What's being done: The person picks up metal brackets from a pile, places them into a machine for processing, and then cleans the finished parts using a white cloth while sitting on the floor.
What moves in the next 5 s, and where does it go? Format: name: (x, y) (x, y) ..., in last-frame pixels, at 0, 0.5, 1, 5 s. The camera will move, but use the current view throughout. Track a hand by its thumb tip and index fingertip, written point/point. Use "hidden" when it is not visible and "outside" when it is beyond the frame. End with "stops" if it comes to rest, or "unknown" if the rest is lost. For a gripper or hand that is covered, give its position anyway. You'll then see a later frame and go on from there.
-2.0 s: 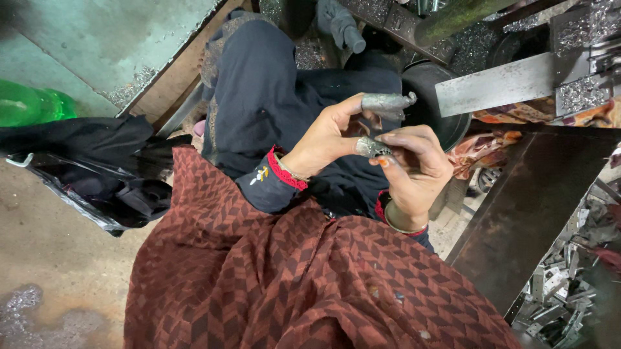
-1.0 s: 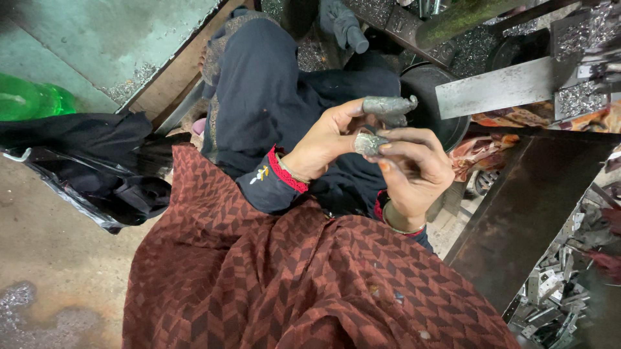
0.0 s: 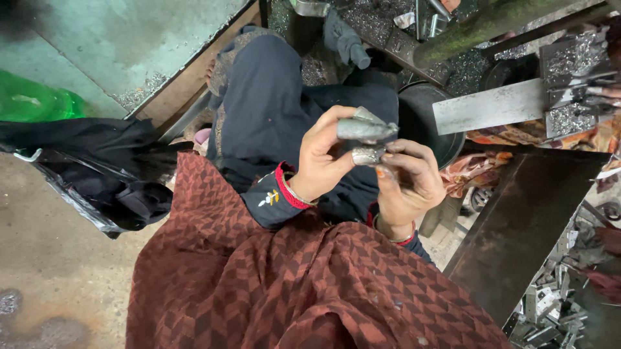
left hand: (368, 149)/(371, 129) (368, 145)/(366, 113) (327, 131)/(322, 94) outside
right hand: (379, 162)/(389, 155) (375, 153)/(382, 149) (345, 151)/(347, 135) (252, 94)/(235, 71)

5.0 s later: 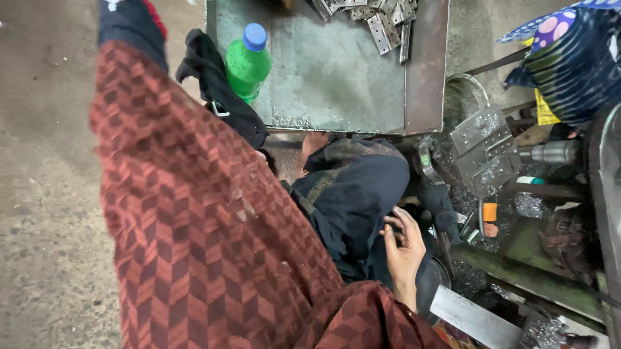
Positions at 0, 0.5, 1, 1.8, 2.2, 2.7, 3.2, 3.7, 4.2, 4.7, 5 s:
white cloth tape strip: hidden hidden (506, 341) outside outside outside (496, 348) (480, 326) (477, 335) outside outside
left hand: (167, 8)/outside (293, 40)/(312, 31) (506, 335)/(557, 340) (490, 332)/(522, 335) (478, 326)/(508, 332) (475, 332)/(500, 335) (482, 324)/(506, 327) (485, 319)/(514, 282) (482, 324)/(514, 287) (489, 339)/(520, 327) (490, 343)/(516, 337)
right hand: (387, 226)/(395, 209) (425, 231)/(438, 217) (492, 340)/(513, 338) outside outside outside outside (468, 334)/(486, 334) (484, 339)/(515, 348) outside outside

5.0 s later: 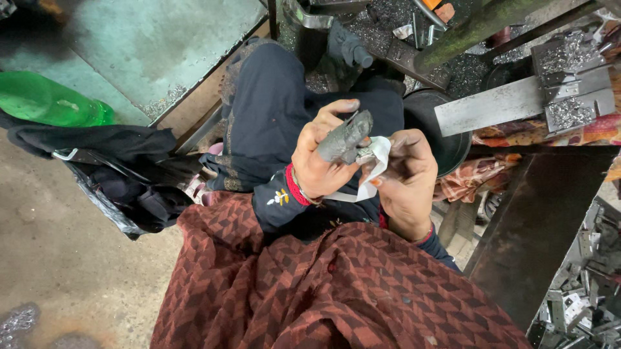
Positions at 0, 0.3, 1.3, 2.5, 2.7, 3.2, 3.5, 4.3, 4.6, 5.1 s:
white cloth tape strip: (374, 174) (366, 182) (386, 159) (344, 133) (343, 132) (336, 141) (341, 144) (324, 141) (329, 136) (335, 120)
left hand: (373, 148)/(358, 132) (374, 148)/(356, 100) (380, 157)/(375, 95) (354, 149)/(353, 83) (349, 144)/(341, 81) (350, 145)/(331, 91) (345, 144)/(330, 85) (343, 142)/(319, 86) (329, 147)/(310, 94) (330, 148)/(313, 95)
right hand: (374, 175)/(393, 149) (365, 169)/(378, 153) (369, 153)/(389, 150) (365, 140)/(355, 138) (365, 140)/(353, 138) (351, 167)/(348, 146) (346, 167)/(346, 146) (337, 159)/(334, 145) (340, 146)/(333, 137) (338, 134)/(336, 127)

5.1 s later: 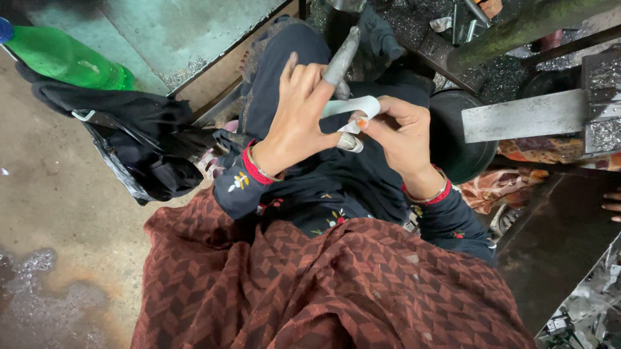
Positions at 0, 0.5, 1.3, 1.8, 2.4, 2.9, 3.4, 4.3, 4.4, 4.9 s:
white cloth tape strip: (361, 107) (367, 99) (362, 128) (360, 116) (370, 113) (362, 134) (356, 150) (383, 145) (383, 149) (379, 151)
left hand: (352, 136)/(343, 77) (351, 131)/(348, 70) (365, 121)/(346, 42) (372, 110)/(364, 48) (381, 103)/(336, 24) (383, 138)/(389, 128) (379, 135)/(380, 87) (388, 136)/(370, 72) (388, 148)/(378, 84) (382, 160)/(382, 98)
right hand: (362, 122)/(361, 115) (370, 113)/(367, 102) (365, 143)/(369, 143) (370, 131)/(371, 138) (407, 138)/(407, 124) (389, 165)/(392, 139) (372, 146)/(369, 120) (375, 158)/(377, 150) (373, 155)/(378, 142) (377, 147)/(374, 140)

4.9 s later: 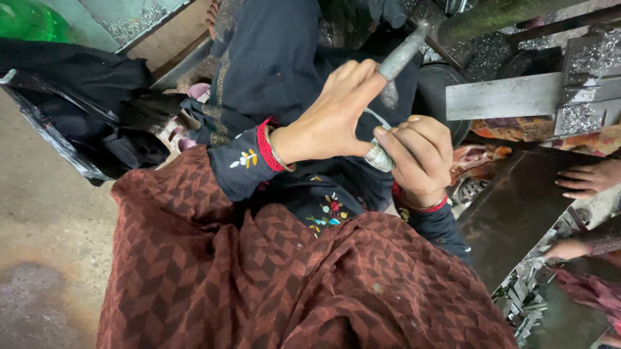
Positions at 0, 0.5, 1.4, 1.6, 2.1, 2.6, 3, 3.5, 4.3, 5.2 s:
white cloth tape strip: (380, 141) (373, 117) (379, 115) (381, 118) (378, 128) (387, 151) (404, 146) (385, 121) (395, 143) (395, 103)
left hand: (380, 150)/(389, 80) (367, 95)/(388, 45) (376, 84)/(364, 64) (390, 87)/(370, 44) (382, 124)/(359, 29) (392, 156)/(403, 39) (392, 144)/(406, 51) (402, 113)/(397, 30) (404, 138)/(391, 83) (395, 95)/(393, 32)
right hand: (378, 136)/(378, 130) (359, 186)/(348, 184) (378, 139)/(388, 138) (381, 143)/(395, 139) (383, 133)/(399, 124) (396, 142)/(405, 143) (401, 148)/(415, 156) (350, 177)/(341, 173) (390, 141)/(399, 122) (374, 132)/(376, 128)

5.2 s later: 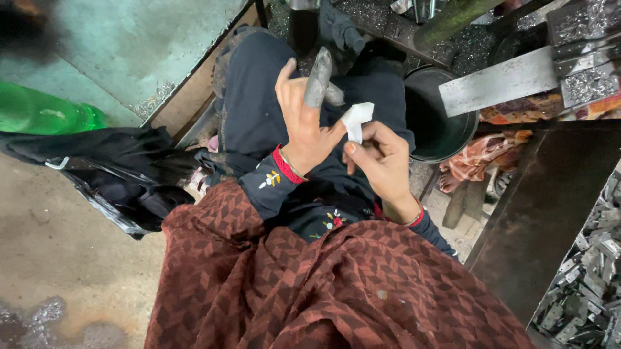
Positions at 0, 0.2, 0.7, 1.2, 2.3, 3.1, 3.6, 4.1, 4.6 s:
white cloth tape strip: (356, 119) (352, 123) (352, 119) (356, 128) (359, 115) (360, 119) (361, 119) (364, 122) (370, 125)
left hand: (354, 113)/(323, 66) (358, 110)/(324, 68) (354, 107)/(315, 59) (362, 123)/(350, 85) (362, 111)/(344, 79) (357, 118)/(352, 68) (359, 115)/(343, 63) (365, 121)/(357, 69) (375, 124)/(363, 84)
right hand: (349, 149)/(352, 145) (359, 145)/(352, 146) (347, 148)/(362, 147) (349, 147)/(356, 140) (360, 132)/(371, 125) (365, 134)/(392, 106) (369, 136)/(376, 135) (370, 132)/(380, 129) (375, 129)/(389, 106)

